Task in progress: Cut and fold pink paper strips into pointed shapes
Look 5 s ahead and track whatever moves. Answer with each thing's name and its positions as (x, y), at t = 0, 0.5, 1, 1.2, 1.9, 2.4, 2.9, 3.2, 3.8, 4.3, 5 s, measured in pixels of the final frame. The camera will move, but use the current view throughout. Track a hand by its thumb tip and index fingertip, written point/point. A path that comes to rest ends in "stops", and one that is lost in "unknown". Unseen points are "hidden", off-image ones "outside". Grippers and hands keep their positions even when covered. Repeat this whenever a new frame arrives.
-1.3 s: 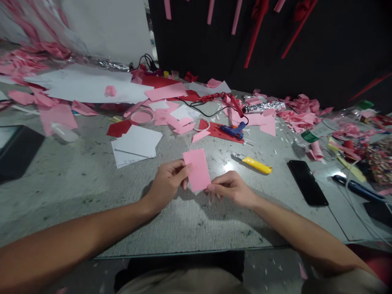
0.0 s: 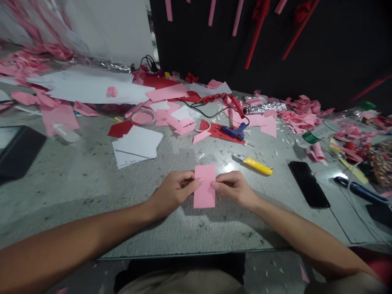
pink paper sheet: (205, 186) (209, 178) (212, 173) (215, 176) (213, 175) (210, 174) (208, 181) (207, 182) (208, 192) (214, 192) (219, 216)
yellow utility knife: (255, 166) (255, 166) (255, 166) (255, 166) (255, 166) (255, 166) (255, 166) (255, 166) (255, 166) (251, 161) (261, 177)
left hand: (204, 181)/(203, 191) (203, 179)/(196, 196) (207, 189)/(204, 196) (208, 194)/(206, 198) (205, 188)/(207, 180) (194, 167)/(194, 173) (195, 169)/(195, 169) (197, 176)/(196, 164) (197, 180)/(198, 180) (203, 198)/(206, 188) (206, 225)/(216, 208)
right hand: (211, 185)/(219, 200) (215, 174)/(219, 190) (211, 183)/(204, 174) (212, 182)/(206, 173) (214, 182)/(208, 169) (220, 175)/(222, 184) (215, 173)/(213, 174) (215, 173)/(213, 175) (209, 180)/(217, 189) (235, 157)/(233, 158) (265, 182)/(261, 178)

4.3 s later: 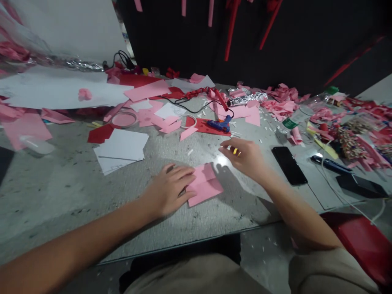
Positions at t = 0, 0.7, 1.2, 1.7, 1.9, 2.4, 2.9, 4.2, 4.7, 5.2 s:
pink paper sheet: (204, 185) (211, 206) (210, 206) (208, 222) stops
yellow utility knife: (235, 151) (245, 165) (252, 211) (236, 223) (235, 226) (232, 229) (231, 232) (230, 232) (233, 233) (237, 234)
left hand: (195, 192)/(197, 182) (200, 215)/(207, 199) (201, 215)/(206, 196) (201, 228)/(208, 210) (201, 229)/(208, 210) (201, 229)/(210, 209) stops
right hand: (220, 150)/(219, 150) (249, 169)/(245, 166) (246, 220)/(242, 204) (239, 231)/(233, 217) (239, 233)/(232, 220) (240, 233)/(232, 222) (241, 238)/(231, 222) (244, 236)/(231, 223) (246, 238)/(234, 224) (250, 240)/(238, 223)

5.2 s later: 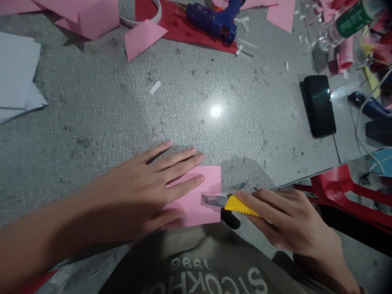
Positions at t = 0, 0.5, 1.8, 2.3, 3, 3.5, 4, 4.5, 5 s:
yellow utility knife: (235, 205) (243, 205) (260, 204) (264, 201) (266, 211) (233, 198) (232, 197) (233, 199) (238, 199)
left hand: (186, 210)/(203, 179) (187, 208)/(203, 180) (184, 205)/(203, 178) (169, 190)/(186, 193) (183, 206)/(204, 178) stops
right hand: (251, 212)/(238, 195) (257, 211)/(244, 196) (269, 210)/(259, 197) (266, 206)/(262, 194) (261, 213)/(256, 199) (237, 203)/(229, 189) (236, 204)/(229, 191) (240, 203)/(229, 191) (246, 203)/(235, 191)

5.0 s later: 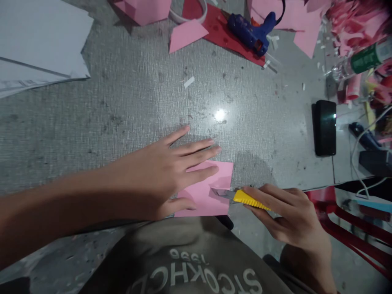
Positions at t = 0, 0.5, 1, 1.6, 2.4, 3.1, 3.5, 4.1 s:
pink paper sheet: (204, 189) (205, 189) (205, 190) (206, 189) (209, 169) (188, 104) (200, 119) (203, 136)
yellow utility knife: (245, 198) (249, 198) (258, 200) (263, 198) (264, 115) stops
left hand: (191, 196)/(219, 175) (195, 201)/(219, 174) (197, 201)/(222, 175) (193, 199)/(221, 171) (198, 190)/(215, 154) (178, 100)/(176, 81) (156, 84)/(182, 114) (188, 119)/(189, 130)
right hand: (252, 204)/(244, 191) (256, 203)/(248, 191) (264, 205)/(256, 192) (267, 207)/(258, 192) (265, 129)/(266, 108) (206, 67)/(202, 88) (203, 93)/(208, 115) (201, 110)/(196, 115)

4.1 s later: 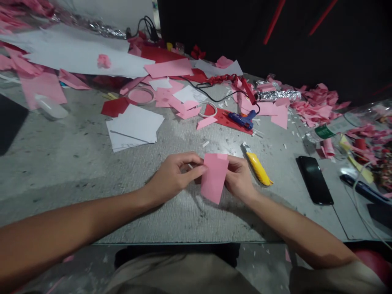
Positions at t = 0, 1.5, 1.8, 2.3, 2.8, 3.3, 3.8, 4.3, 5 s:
pink paper sheet: (214, 177) (210, 162) (210, 164) (205, 169) (201, 186) (199, 183) (200, 181) (202, 177) (203, 174)
left hand: (207, 168)/(206, 173) (201, 163)/(202, 152) (210, 181)/(212, 151) (203, 164)/(199, 165) (206, 169)/(199, 178) stops
right hand: (214, 163)/(210, 165) (217, 157)/(217, 166) (211, 165)/(215, 173) (215, 162)/(215, 172) (206, 169)/(208, 176) (205, 171)/(205, 169) (204, 172)/(207, 176) (204, 172)/(210, 178) (204, 171)/(204, 173)

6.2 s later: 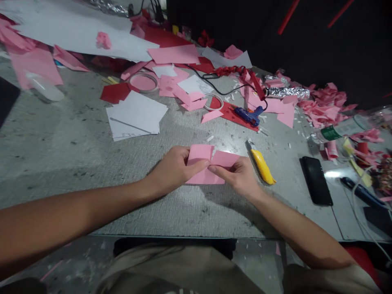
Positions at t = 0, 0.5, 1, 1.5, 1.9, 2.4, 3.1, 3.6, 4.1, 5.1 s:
pink paper sheet: (208, 166) (210, 162) (209, 163) (211, 158) (209, 159) (212, 155) (215, 150) (214, 150) (236, 153) (228, 153)
pink paper strip: hidden hidden hidden hidden hidden hidden hidden hidden (197, 136) (186, 140)
left hand: (210, 162)/(204, 170) (210, 160)/(202, 169) (209, 162)/(198, 171) (211, 163)/(199, 171) (210, 161)/(196, 172) (210, 163)/(198, 173) (210, 162)/(203, 172) (209, 160)/(204, 167) (207, 155)/(202, 163) (212, 169)/(214, 154)
right hand: (209, 167)/(207, 167) (208, 168)/(209, 167) (209, 167)/(206, 168) (210, 166)/(209, 165) (210, 166)/(209, 166) (209, 167)/(211, 169) (209, 167)/(211, 168) (210, 167)/(211, 169) (211, 165)/(211, 168) (220, 159)/(213, 173)

